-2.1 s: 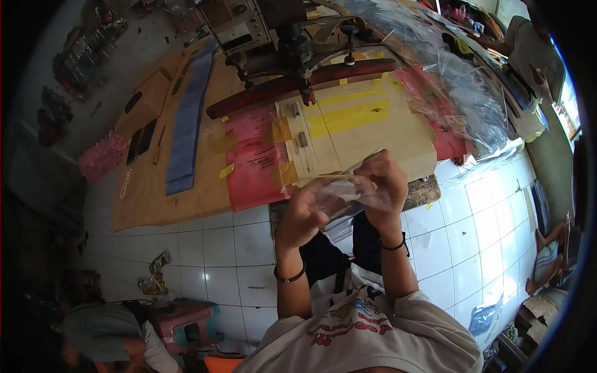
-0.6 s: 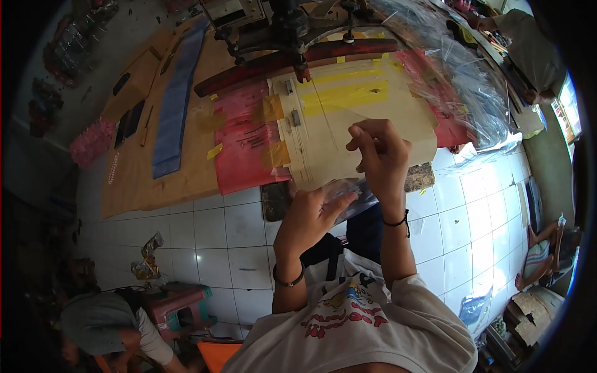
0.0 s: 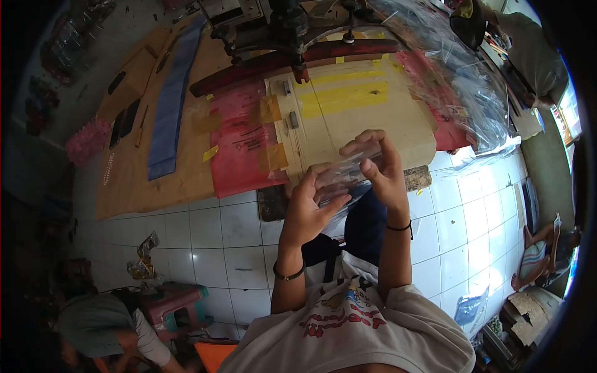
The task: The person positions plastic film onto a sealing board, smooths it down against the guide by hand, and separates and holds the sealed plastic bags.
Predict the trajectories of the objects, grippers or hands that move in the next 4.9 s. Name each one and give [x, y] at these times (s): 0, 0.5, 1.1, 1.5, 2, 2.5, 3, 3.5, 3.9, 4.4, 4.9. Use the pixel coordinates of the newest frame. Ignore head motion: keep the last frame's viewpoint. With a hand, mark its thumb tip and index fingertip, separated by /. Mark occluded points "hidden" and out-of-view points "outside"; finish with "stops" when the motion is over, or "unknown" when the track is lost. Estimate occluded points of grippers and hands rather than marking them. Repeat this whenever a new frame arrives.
clear plastic bag: [345, 181] [337, 180] [335, 178] [333, 174] [333, 176] [339, 179] [347, 185] [343, 162] [340, 143] [329, 145] [335, 140]
left hand: [349, 199]/[337, 163] [333, 193]/[314, 157] [336, 187]/[324, 171] [337, 182]/[320, 153] [334, 172]/[331, 160] [342, 158]/[333, 146] [317, 122]/[308, 95] [331, 127]/[320, 101] [322, 118]/[313, 90] [317, 113]/[309, 89] [310, 107]/[306, 88]
right hand: [356, 161]/[358, 140] [350, 182]/[360, 170] [338, 179]/[346, 171] [333, 179]/[341, 159] [340, 170]/[349, 169] [343, 171]/[348, 153] [356, 153]/[370, 133] [342, 118]/[335, 114] [334, 108]/[330, 104] [338, 124]/[333, 118] [336, 106]/[331, 105]

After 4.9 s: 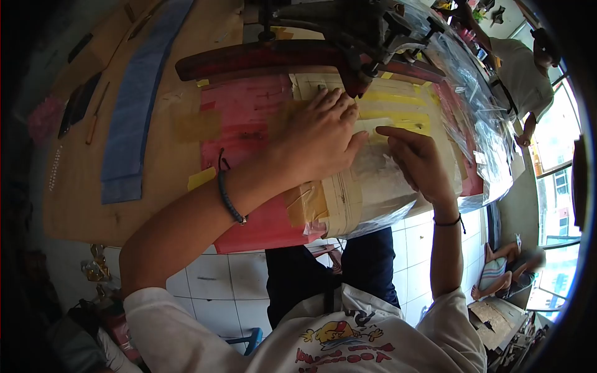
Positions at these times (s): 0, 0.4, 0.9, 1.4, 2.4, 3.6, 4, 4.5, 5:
clear plastic bag: [381, 182] [373, 184] [382, 174] [381, 172] [369, 176] [370, 173] stops
left hand: [359, 133]/[350, 102] [349, 128]/[348, 97] [357, 127]/[346, 97] [353, 128]/[336, 93] [343, 121]/[331, 85] [343, 117]/[331, 84] [341, 116]/[329, 83] [335, 120]/[337, 105] [345, 132]/[344, 104]
right hand: [392, 139]/[378, 134] [389, 149]/[380, 135] [391, 135]/[380, 124] [393, 132]/[381, 121] [380, 150]/[382, 131] [370, 156]/[372, 128] stops

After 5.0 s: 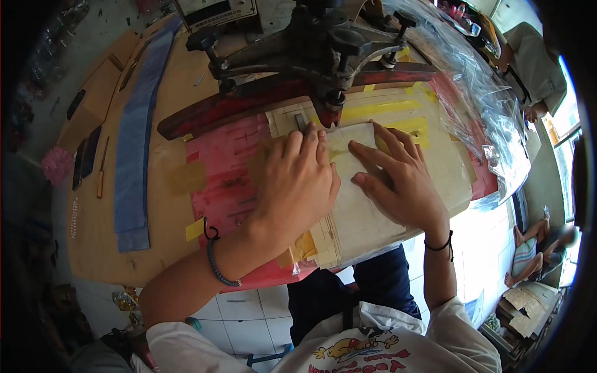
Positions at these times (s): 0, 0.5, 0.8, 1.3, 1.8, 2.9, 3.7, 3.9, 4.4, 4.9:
clear plastic bag: [362, 199] [360, 201] [360, 201] [361, 204] [372, 208] [379, 203] stops
left hand: [326, 163]/[320, 132] [318, 158]/[301, 133] [313, 165]/[276, 167] [310, 169]/[278, 171] [351, 330]/[343, 324] [314, 240]/[302, 225] [308, 249]/[297, 239] [309, 249]/[299, 239] [309, 248]/[296, 237] [309, 246]/[293, 235]
right hand: [359, 179]/[358, 147] [361, 177]/[359, 147] [363, 176]/[361, 147] [367, 177]/[364, 148] [374, 180]/[369, 155] [392, 199]/[389, 176] stops

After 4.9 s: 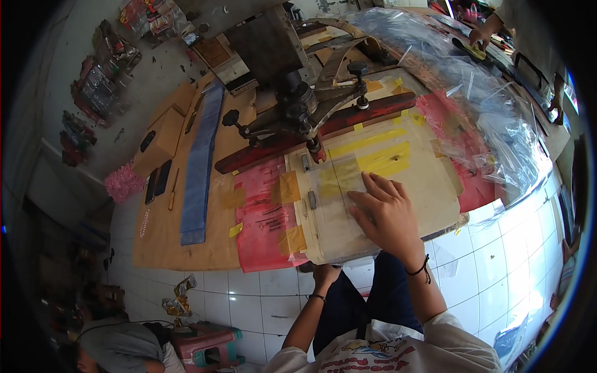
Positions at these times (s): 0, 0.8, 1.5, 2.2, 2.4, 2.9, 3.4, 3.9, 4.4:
clear plastic bag: [345, 214] [345, 215] [344, 220] [350, 226] [355, 240] [354, 249] [356, 249] [355, 243] [350, 230]
left hand: [340, 263]/[328, 254] [333, 261]/[323, 253] [324, 252]/[327, 250] [346, 276]/[355, 266] [359, 283]/[370, 276] [357, 295]/[367, 298] [361, 293]/[372, 296] [363, 290]/[375, 294] [354, 261]/[364, 264]
right hand: [356, 210]/[355, 194] [356, 210]/[355, 194] [355, 209]/[354, 196] [339, 160]/[356, 154] [337, 165]/[353, 151] [345, 158]/[343, 147] [332, 179]/[333, 168] [324, 189]/[329, 167] [344, 226]/[342, 194]

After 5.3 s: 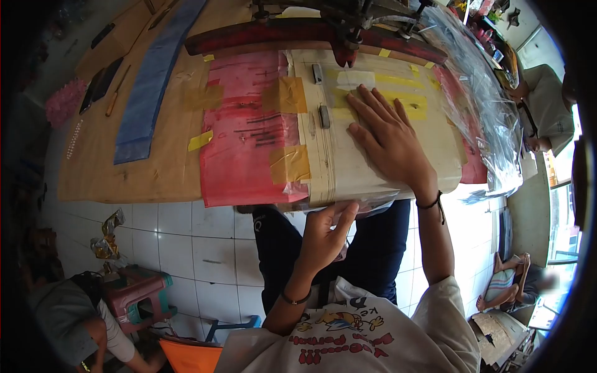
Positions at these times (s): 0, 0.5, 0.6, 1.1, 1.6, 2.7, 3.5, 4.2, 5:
left hand: [355, 208]/[358, 204] [354, 205]/[361, 202] [353, 203]/[360, 200] [351, 202]/[357, 199] [343, 198]/[350, 201] [349, 200]/[354, 198] [331, 225]/[328, 222] [322, 236]/[305, 222] [359, 177]/[352, 178]

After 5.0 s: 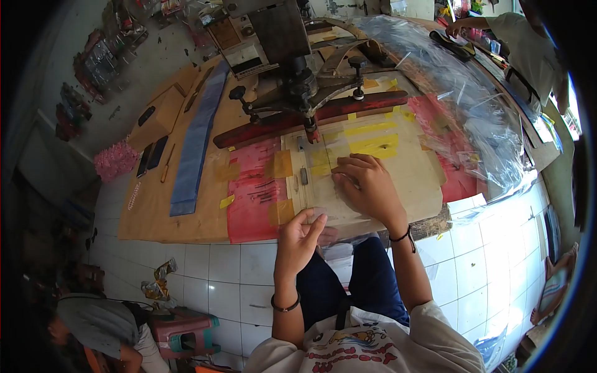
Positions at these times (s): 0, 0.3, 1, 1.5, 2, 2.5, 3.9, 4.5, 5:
clear plastic bag: [336, 196] [335, 194] [337, 208] [349, 248] [349, 241] [350, 237] [346, 237] [340, 235] [354, 230]
left hand: [323, 215]/[325, 217] [323, 212]/[325, 214] [331, 233]/[335, 232] [341, 266]/[346, 264] [340, 263]/[345, 261] [343, 259]/[348, 257] [327, 245]/[343, 240] [342, 251]/[345, 245] [342, 233]/[353, 234]
right hand: [341, 178]/[338, 171] [341, 175]/[338, 170] [340, 205]/[335, 186] [347, 178]/[351, 151] [354, 170]/[354, 160] [347, 185]/[347, 170] [365, 255]/[354, 250] [350, 225]/[357, 185] [352, 173]/[343, 158]

